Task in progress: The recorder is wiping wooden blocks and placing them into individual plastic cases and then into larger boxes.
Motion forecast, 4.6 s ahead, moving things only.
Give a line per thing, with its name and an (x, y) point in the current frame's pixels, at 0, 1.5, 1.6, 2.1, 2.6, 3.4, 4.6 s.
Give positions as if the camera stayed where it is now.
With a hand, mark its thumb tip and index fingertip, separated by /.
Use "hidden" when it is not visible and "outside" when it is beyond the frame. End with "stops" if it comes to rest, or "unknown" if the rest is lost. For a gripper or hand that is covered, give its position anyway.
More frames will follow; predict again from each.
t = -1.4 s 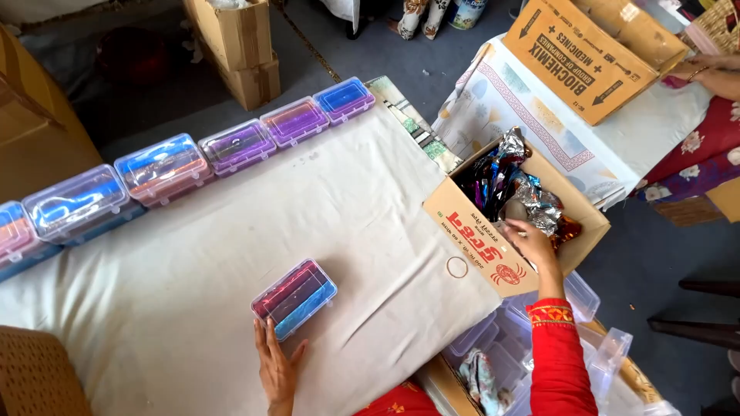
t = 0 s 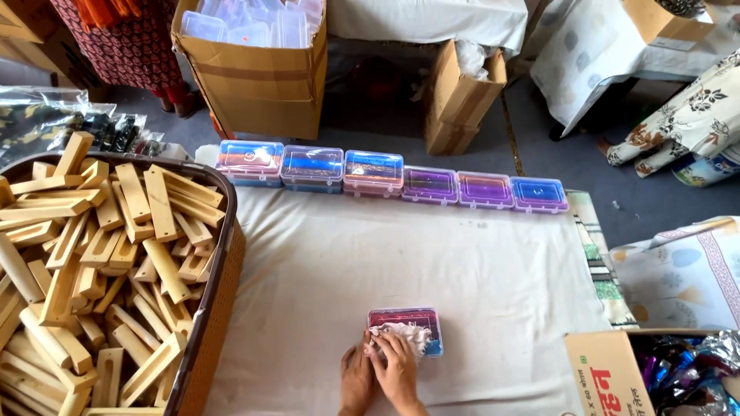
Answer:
white wiping cloth: (405, 337) (416, 330) (415, 330) (395, 329) (381, 326) (420, 329) (426, 330)
right hand: (378, 348)/(379, 337) (407, 348)/(408, 335) (417, 344)/(413, 328) (394, 348)/(384, 331) (385, 346)/(376, 329) (419, 349)/(411, 331) (428, 348)/(414, 330)

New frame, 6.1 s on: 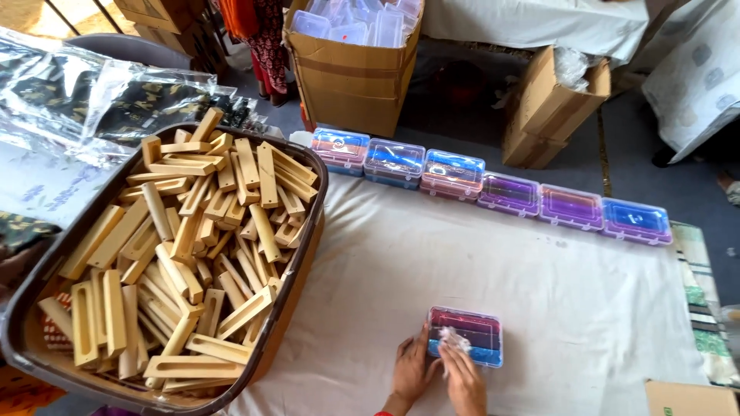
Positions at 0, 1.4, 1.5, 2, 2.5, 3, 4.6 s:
white wiping cloth: (453, 343) (487, 342) (472, 332) (474, 313) (484, 330) (446, 331) (444, 331)
left hand: (438, 361)/(424, 323) (443, 355)/(423, 320) (445, 355)/(423, 320) (443, 355)/(420, 320) (441, 351)/(420, 316) (440, 355)/(421, 319) (438, 352)/(424, 308)
right hand: (452, 366)/(443, 345) (488, 362)/(478, 342) (469, 358)/(461, 336) (472, 327)/(466, 311) (483, 349)/(473, 332) (448, 359)/(435, 337) (450, 356)/(439, 337)

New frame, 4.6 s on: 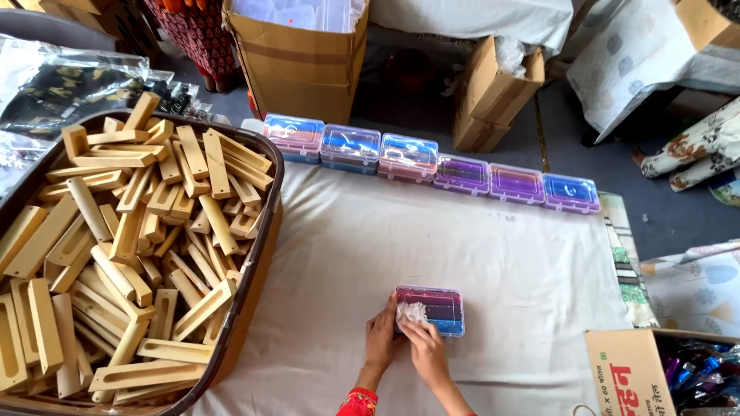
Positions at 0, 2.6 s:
clear plastic case with red, dark and blue contents: (430, 311) (473, 165)
white wiping cloth: (410, 313) (495, 343)
left hand: (406, 334)/(391, 293) (430, 257)/(415, 227)
right hand: (418, 337)/(406, 319) (499, 362)/(499, 348)

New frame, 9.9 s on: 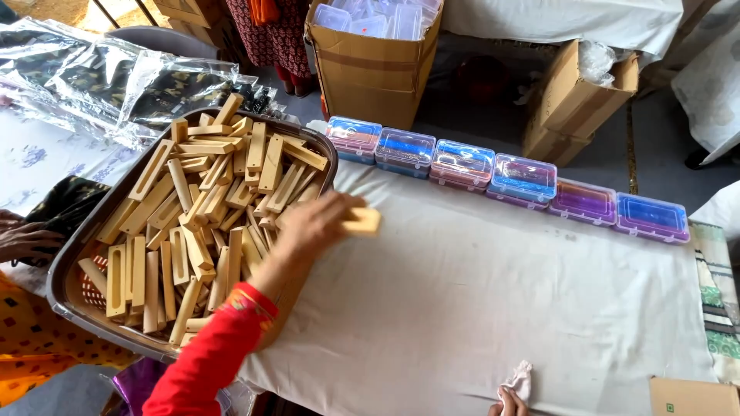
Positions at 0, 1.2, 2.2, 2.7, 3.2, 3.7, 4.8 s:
white wiping cloth: (518, 382) (518, 372) (478, 333) (474, 330) (479, 334) (507, 340) (457, 349)
slotted wooden block: (354, 225) (461, 345) (449, 342) (462, 339) (455, 342) (463, 340) (469, 342)
slotted wooden block: (356, 215) (392, 301) stops
left hand: (354, 221)/(362, 202) (432, 318)/(441, 300) (430, 354)/(432, 336) (434, 354)/(432, 335) (432, 355)/(430, 338) (435, 356)/(432, 339) (436, 355)/(434, 344)
right hand: (504, 399)/(502, 386) (500, 393)/(502, 378) (467, 364)/(453, 339) (476, 361)/(457, 332) (477, 367)/(458, 336) (491, 370)/(496, 353) (449, 372)/(439, 341)

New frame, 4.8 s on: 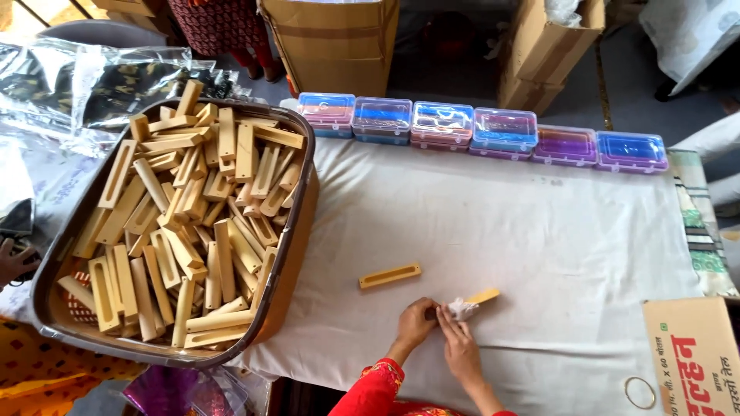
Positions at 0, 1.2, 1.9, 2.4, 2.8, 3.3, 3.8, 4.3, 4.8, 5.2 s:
white wiping cloth: (460, 310) (493, 300) (489, 297) (508, 316) (455, 306) (457, 311) (461, 312) (523, 309) (500, 298) (491, 289)
slotted wooden block: (472, 302) (467, 301) (459, 301) (462, 300) (471, 299) (471, 301) (472, 300) (457, 298) stops
left hand: (441, 318)/(438, 308) (436, 298)/(439, 306) (435, 299)/(439, 305) (434, 304)/(432, 298) (437, 315)/(436, 304) (437, 315)/(435, 307) (436, 318)/(435, 308) (427, 308)/(427, 301) (445, 319)/(436, 302) (436, 308)/(437, 303)
right hand: (455, 332)/(443, 305) (485, 316)/(492, 294) (478, 318)/(464, 291) (501, 334)/(508, 316) (447, 322)/(444, 308) (458, 329)/(446, 308) (459, 330)/(444, 308) (506, 324)/(507, 310) (501, 304)/(506, 293) (485, 304)/(476, 287)

